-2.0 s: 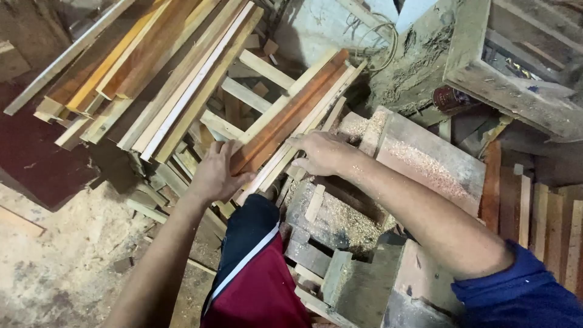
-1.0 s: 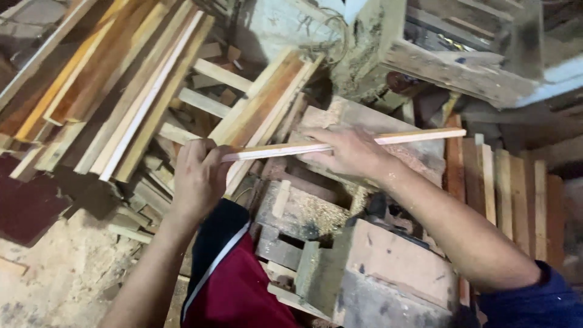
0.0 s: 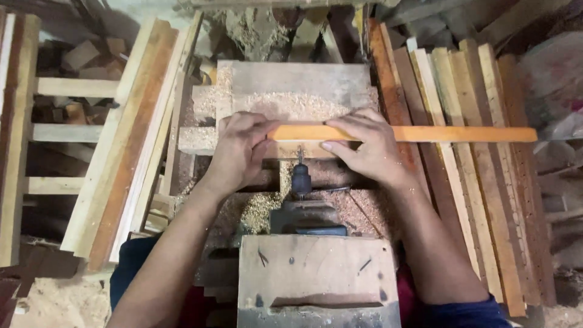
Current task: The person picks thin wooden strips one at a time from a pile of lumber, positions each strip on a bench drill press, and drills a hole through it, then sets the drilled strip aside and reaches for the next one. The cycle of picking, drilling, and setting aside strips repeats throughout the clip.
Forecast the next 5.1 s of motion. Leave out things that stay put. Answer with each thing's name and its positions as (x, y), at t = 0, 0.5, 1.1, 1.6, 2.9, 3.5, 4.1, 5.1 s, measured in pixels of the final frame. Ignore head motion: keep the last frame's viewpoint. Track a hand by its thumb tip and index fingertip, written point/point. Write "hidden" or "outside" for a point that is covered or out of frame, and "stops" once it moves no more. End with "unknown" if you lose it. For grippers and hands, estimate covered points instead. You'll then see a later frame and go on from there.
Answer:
orange wooden strip: (394, 134) (405, 135) (405, 136) (398, 140) (384, 139) (381, 140) (379, 143) (368, 140)
left hand: (268, 145)/(277, 129) (284, 147)/(292, 132) (287, 148)/(292, 136) (287, 149)/(288, 134) (273, 153)/(273, 136) (273, 148)/(273, 132) (284, 153)/(287, 138) (271, 154)/(270, 144)
right hand: (325, 145)/(326, 125) (332, 146)/(337, 129) (333, 147)/(338, 131) (324, 148)/(328, 132) (334, 148)/(341, 132) (335, 147)/(339, 133) (326, 153)/(332, 137) (333, 151)/(342, 134)

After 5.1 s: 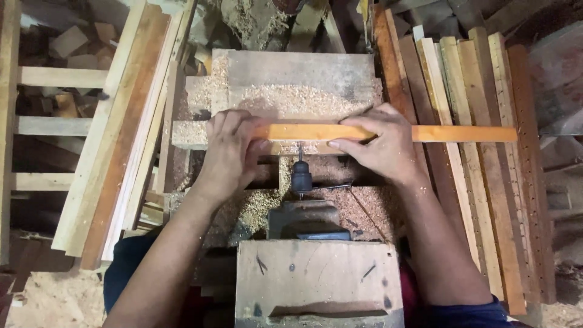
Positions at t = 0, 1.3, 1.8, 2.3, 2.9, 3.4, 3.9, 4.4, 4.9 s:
orange wooden strip: (369, 133) (358, 134) (343, 131) (343, 133) (330, 133) (330, 132) (316, 131) (304, 132) (300, 135)
left hand: (266, 146)/(265, 137) (284, 141)/(278, 130) (269, 142)/(262, 125) (267, 144)/(263, 128) (284, 144)/(279, 126) (280, 143)/(281, 133) (269, 143)/(265, 127) (281, 144)/(281, 124) (280, 145)/(273, 127)
right hand: (332, 144)/(342, 127) (320, 142)/(329, 128) (338, 144)/(347, 125) (334, 144)/(344, 127) (325, 145)/(332, 127) (329, 144)/(336, 128) (335, 143)/(342, 126) (325, 143)/(331, 127) (321, 144)/(328, 130)

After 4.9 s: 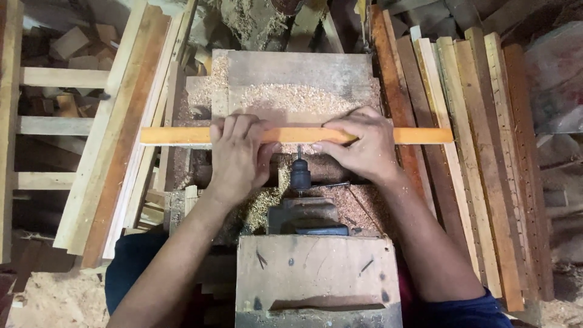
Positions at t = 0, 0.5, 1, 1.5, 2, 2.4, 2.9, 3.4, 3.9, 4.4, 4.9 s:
orange wooden strip: (297, 135) (283, 131) (280, 136) (266, 133) (265, 138) (250, 134) (249, 140) (235, 134) (233, 140) (220, 134) (216, 139)
left hand: (277, 145)/(270, 128) (276, 146)/(273, 124) (274, 145)/(270, 131) (280, 143)/(275, 125) (282, 149)/(276, 130) (263, 147)/(257, 129) (265, 151)/(260, 136) (281, 143)/(274, 132) (281, 149)/(271, 133) (281, 143)/(279, 124) (279, 145)/(276, 130)
right hand: (318, 144)/(324, 130) (332, 143)/(340, 124) (329, 146)/(339, 129) (317, 142)/(323, 128) (317, 148)/(325, 132) (336, 144)/(342, 126) (336, 147)/(344, 130) (325, 142)/(331, 126) (323, 148)/(333, 130) (330, 145)/(336, 127) (329, 147)/(336, 131)

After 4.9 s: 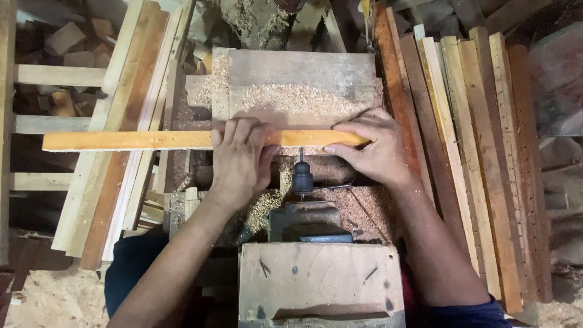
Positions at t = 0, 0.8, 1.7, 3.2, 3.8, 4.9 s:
orange wooden strip: (212, 139) (202, 140) (188, 136) (153, 136) (146, 141) (130, 142)
right hand: (327, 148)/(335, 131) (317, 146)/(323, 129) (325, 143)/(329, 126) (325, 142)/(321, 123) (319, 145)/(316, 126) (310, 146)/(311, 128)

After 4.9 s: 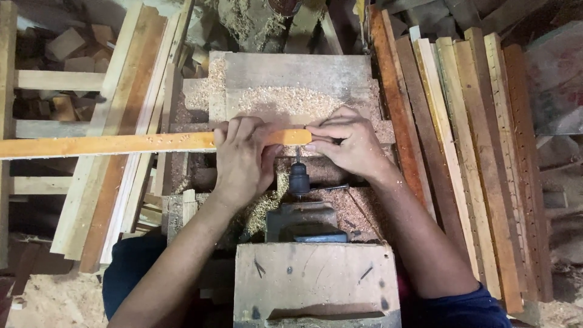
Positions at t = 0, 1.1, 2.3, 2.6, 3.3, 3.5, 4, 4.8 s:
orange wooden strip: (129, 145) (297, 143) outside (560, 197) stops
pale wooden strip with a dark knot: (97, 125) (97, 125) (97, 125) (97, 125) (97, 125) (113, 118) (77, 147) (206, 132)
left hand: (278, 149)/(274, 132) (245, 141)/(247, 120) (533, 164)/(533, 150) (509, 143)/(504, 107) (112, 194)/(89, 186) (95, 209)/(81, 210) (56, 247)/(35, 243) (96, 191)/(73, 171)
right hand: (308, 148)/(309, 130) (339, 171)/(345, 127) (560, 217)/(560, 205) (531, 201)/(560, 183) (208, 183)/(176, 156) (154, 187)/(123, 159) (119, 179)/(106, 152) (238, 142)/(224, 118)

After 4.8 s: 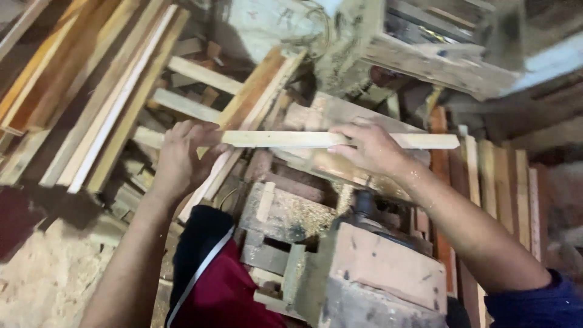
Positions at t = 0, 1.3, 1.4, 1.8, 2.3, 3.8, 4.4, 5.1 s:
pale wooden strip with a dark knot: (299, 139) (458, 196) (458, 196) (456, 198) (450, 199) (438, 195) (431, 193) (426, 189)
left hand: (225, 149)/(219, 130) (364, 171)/(373, 162) (364, 172)/(373, 161) (364, 174)/(372, 165) (364, 176)/(373, 162) (353, 171)/(356, 160) (362, 176)/(367, 163) (357, 171)/(362, 159)
right hand: (331, 151)/(330, 132) (397, 182)/(407, 170) (398, 182)/(407, 169) (397, 183)/(405, 172) (390, 183)/(399, 172) (403, 187)/(413, 176) (394, 185)/(404, 174) (397, 185)/(407, 171)

